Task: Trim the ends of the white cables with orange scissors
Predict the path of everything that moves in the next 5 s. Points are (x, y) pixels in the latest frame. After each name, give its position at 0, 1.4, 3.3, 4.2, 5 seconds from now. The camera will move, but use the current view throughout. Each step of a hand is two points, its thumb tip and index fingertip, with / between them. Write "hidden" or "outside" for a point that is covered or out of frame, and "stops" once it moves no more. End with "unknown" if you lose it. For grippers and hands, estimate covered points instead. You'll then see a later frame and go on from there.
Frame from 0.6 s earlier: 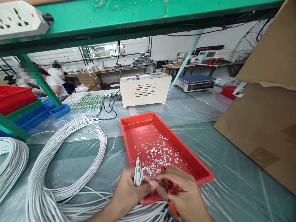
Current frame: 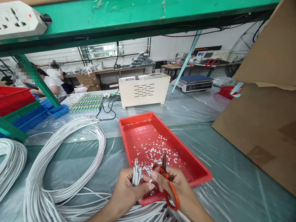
orange-handled scissors: (167, 180) (179, 200) hidden (163, 183) (161, 185)
bundle of white cables: (136, 176) (137, 167) (132, 170) (134, 171) (132, 176)
left hand: (155, 183)/(149, 182) (145, 170)/(144, 169) (145, 172)/(147, 174) (149, 177)/(148, 180) (147, 177)/(146, 183)
right hand: (150, 175)/(158, 184) (172, 212)/(176, 217) unknown

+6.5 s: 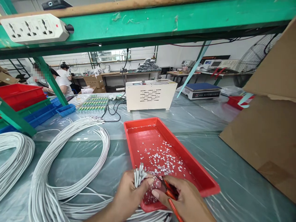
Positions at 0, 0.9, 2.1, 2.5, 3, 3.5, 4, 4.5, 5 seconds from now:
orange-handled scissors: (169, 194) (175, 196) (174, 187) (172, 188) (172, 190) (167, 187) (168, 187) (169, 189) (169, 189)
bundle of white cables: (138, 177) (141, 177) (142, 177) (141, 174) (136, 170) (137, 172) (138, 175) stops
left hand: (152, 179)/(155, 188) (160, 187)/(157, 190) (160, 186)/(156, 189) (156, 181)/(151, 181) (153, 175)/(153, 179) (154, 179)/(153, 182) (156, 183)/(155, 187) (154, 185)/(151, 186) (155, 184)/(156, 190)
right hand: (155, 192)/(170, 199) (157, 185)/(153, 181) (154, 183)/(161, 189) (154, 184)/(155, 179) (159, 180)/(162, 179) (157, 180)/(170, 192) (162, 181)/(170, 190) (158, 184)/(172, 194) (161, 182)/(172, 192)

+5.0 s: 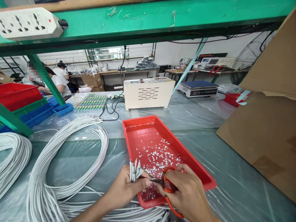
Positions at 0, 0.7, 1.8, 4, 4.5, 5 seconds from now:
bundle of white cables: (135, 173) (136, 169) (140, 172) (130, 169) (131, 169) (131, 167)
left hand: (153, 181)/(154, 187) (152, 176)/(154, 183) (154, 176)/(155, 184) (145, 166)/(143, 177) (145, 167)/(142, 173) (142, 167)/(139, 178)
right hand: (159, 179)/(169, 188) (157, 180)/(166, 189) (151, 180)/(155, 182) unknown

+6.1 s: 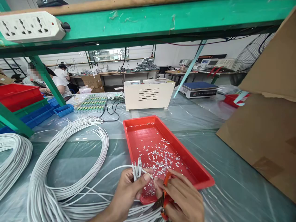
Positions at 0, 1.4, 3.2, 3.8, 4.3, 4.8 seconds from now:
orange-handled scissors: (165, 197) (169, 193) (157, 201) (168, 196) (167, 194) (163, 199)
bundle of white cables: (137, 172) (138, 170) (131, 167) (132, 167) (136, 177) (137, 179)
left hand: (150, 174)/(152, 174) (149, 172)/(148, 176) (142, 164)/(141, 176) (143, 165)/(144, 175) (151, 175)/(149, 183) (155, 178)/(151, 185)
right hand: (167, 189)/(154, 185) (160, 181)/(156, 181) (157, 190)/outside (152, 191)/(163, 205) (152, 187)/(153, 188) (155, 188)/(153, 194)

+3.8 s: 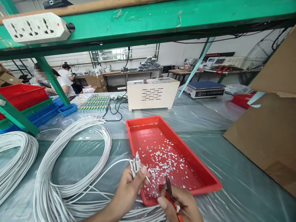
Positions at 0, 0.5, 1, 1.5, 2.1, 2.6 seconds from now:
orange-handled scissors: (172, 199) (172, 197) (167, 201) (175, 176) (169, 200) (164, 203)
bundle of white cables: (136, 168) (139, 178) (140, 180) (138, 170) stops
left hand: (146, 166)/(147, 176) (155, 177)/(152, 185) (158, 180)/(155, 186) (152, 171)/(152, 174) (154, 172)/(153, 186) (151, 171)/(153, 186)
right hand: (156, 193)/(167, 208) (155, 189)/(156, 190) (158, 190)/(157, 196) (169, 173)/(172, 179) (168, 188)/(161, 190) (163, 190)/(158, 193)

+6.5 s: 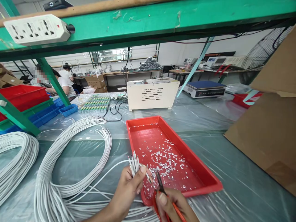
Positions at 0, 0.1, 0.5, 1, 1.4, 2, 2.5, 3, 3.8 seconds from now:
orange-handled scissors: hidden hidden (169, 201) (159, 201) (173, 192) (169, 195) (182, 190) (181, 185) (181, 189)
bundle of white cables: (135, 166) (134, 168) (138, 174) (141, 176) (140, 174) (139, 169) (140, 178) stops
left hand: (145, 164)/(150, 176) (147, 166)/(150, 178) (155, 175)/(154, 188) (158, 178)/(156, 191) (155, 176)/(157, 187) (152, 170)/(152, 189) (163, 188)/(159, 183) (161, 182)/(162, 193) (161, 184)/(157, 185)

